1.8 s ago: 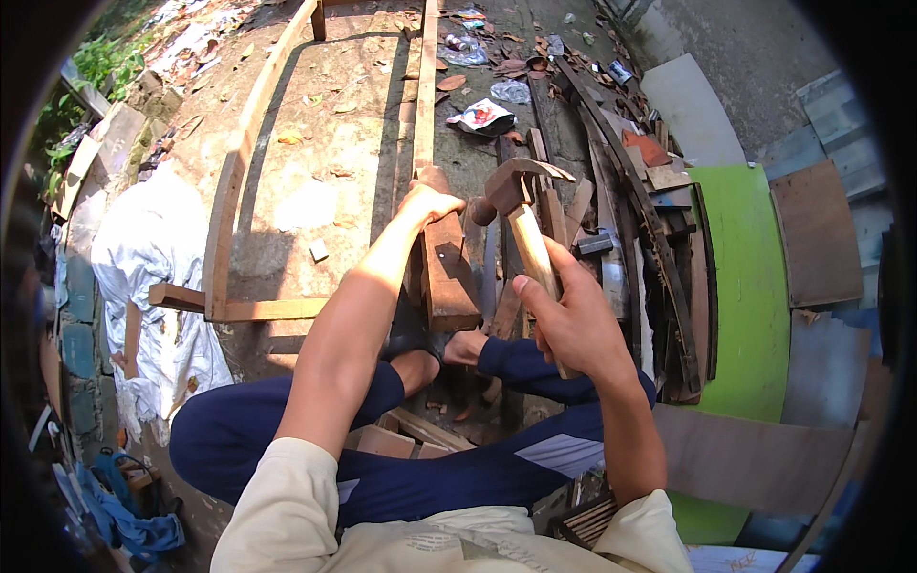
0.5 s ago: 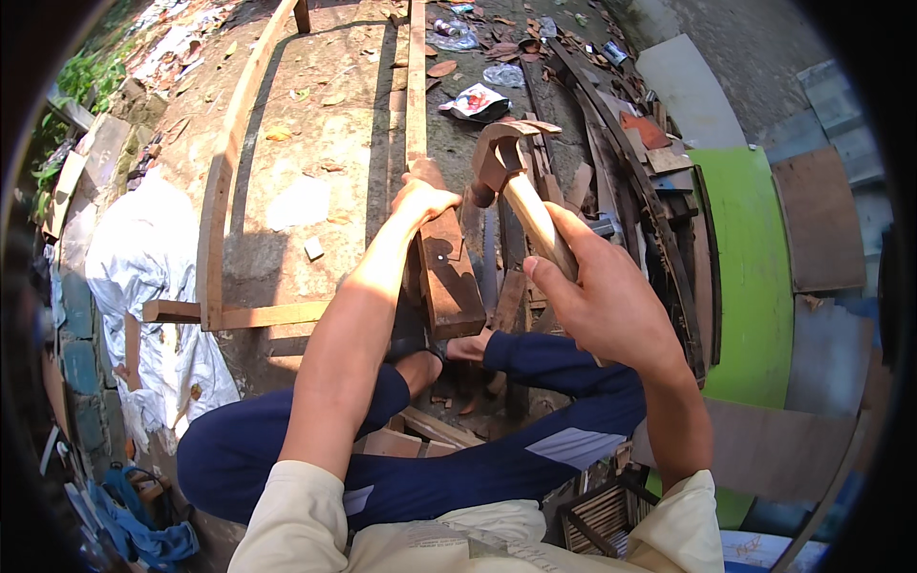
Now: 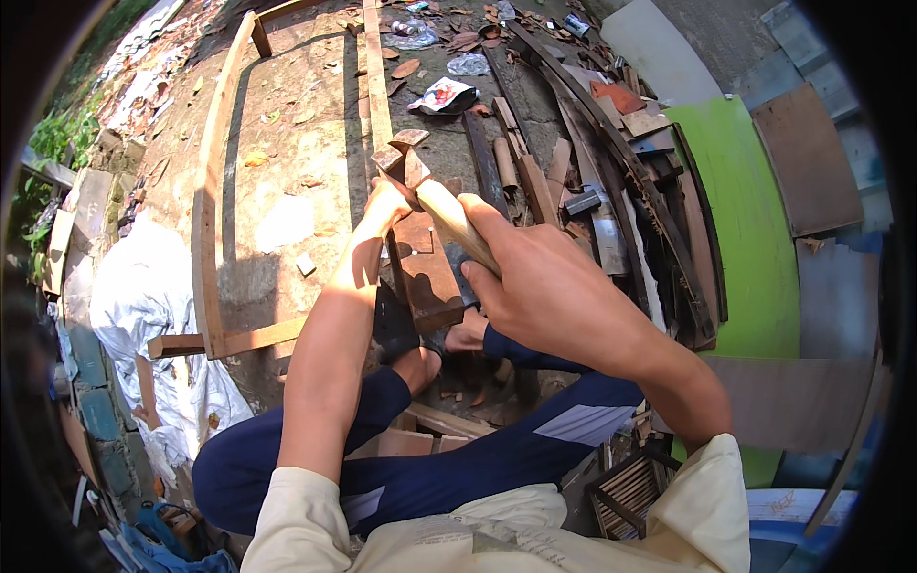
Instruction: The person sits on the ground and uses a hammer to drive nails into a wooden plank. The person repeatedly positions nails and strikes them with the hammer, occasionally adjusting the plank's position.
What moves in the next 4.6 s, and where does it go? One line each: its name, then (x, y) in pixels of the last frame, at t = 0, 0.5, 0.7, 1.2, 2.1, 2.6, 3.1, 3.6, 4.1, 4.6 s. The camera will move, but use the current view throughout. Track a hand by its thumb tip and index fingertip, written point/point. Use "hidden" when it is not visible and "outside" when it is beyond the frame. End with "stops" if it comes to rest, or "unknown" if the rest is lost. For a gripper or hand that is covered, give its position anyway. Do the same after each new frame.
claw hammer with wooden handle: (441, 206) (448, 218) (448, 207) (437, 220) (512, 130) (497, 175) (486, 222) (501, 210) (504, 193) (545, 160)
short dark brown wooden plank: (421, 254) (415, 254) (416, 251) (425, 251) (431, 249) (432, 251) (435, 250) stops
right hand: (476, 275)/(477, 228) (492, 273)/(491, 238) (490, 271)/(490, 236) (476, 271)/(474, 229) (504, 195)/(509, 164) (497, 224)/(505, 184) (502, 252)/(506, 215) (512, 245)/(513, 217) (515, 221)/(512, 195) (548, 184)/(545, 160)

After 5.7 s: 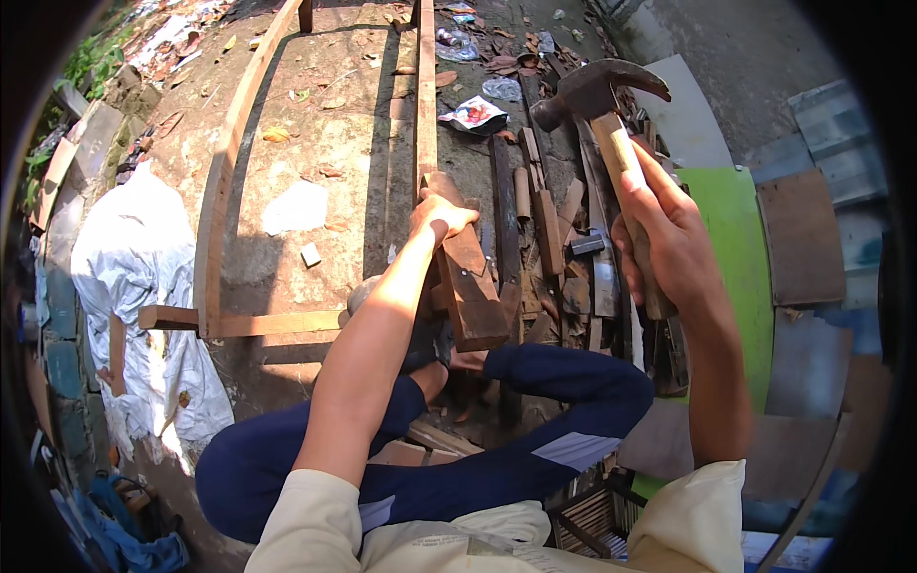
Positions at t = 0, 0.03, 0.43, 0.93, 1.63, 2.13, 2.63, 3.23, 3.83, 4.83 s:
claw hammer with wooden handle: (618, 155) (612, 150) (604, 170) (617, 157) (563, 275) (543, 254) (556, 250) (604, 212) (601, 181) (516, 261)
left hand: (474, 217)/(415, 189) (474, 215)/(415, 187) (473, 214)/(411, 189) (474, 216)/(414, 187) (476, 215)/(417, 189) (477, 217)/(417, 190) (474, 216)/(416, 190) (473, 212)/(417, 186) (470, 212)/(414, 190) (474, 211)/(434, 199)
right hand: (612, 202)/(600, 172) (601, 199)/(593, 170) (610, 198)/(602, 168) (616, 209)/(609, 165) (576, 295)/(569, 262) (566, 274)/(557, 235) (570, 276)/(564, 235) (611, 242)/(608, 198) (602, 222)/(604, 177) (536, 300)/(525, 240)

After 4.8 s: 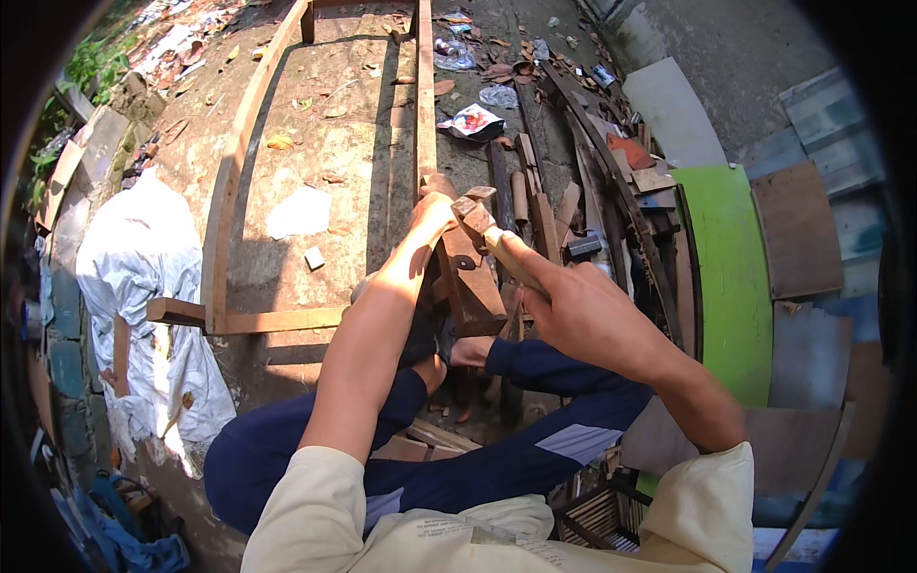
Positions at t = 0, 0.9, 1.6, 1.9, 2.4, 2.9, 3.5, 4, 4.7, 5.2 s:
claw hammer with wooden handle: (504, 249) (537, 234) (558, 172) (505, 232) (495, 222) (533, 165) (506, 368) (505, 359) (549, 249) (534, 239)
short dark brown wooden plank: (464, 261) (457, 260) (452, 261) (454, 261) (451, 261) (452, 257) (408, 265) (454, 256) (454, 256) (453, 272)
left hand: (468, 212)/(428, 203) (466, 211)/(436, 214) (463, 214)/(413, 196) (454, 211)/(424, 202) (456, 212)/(423, 204) (459, 212)/(419, 199) (427, 184)/(397, 182) (428, 255)/(437, 255) (437, 242)/(445, 233) (468, 217)/(407, 193)
right hand: (525, 285)/(513, 229) (553, 258)/(547, 214) (569, 223)/(566, 162) (522, 275)/(512, 216) (523, 284)/(508, 221) (546, 208)/(537, 208) (491, 381)/(488, 374) (494, 379)/(490, 370) (552, 277)/(539, 268) (543, 268)/(542, 259)

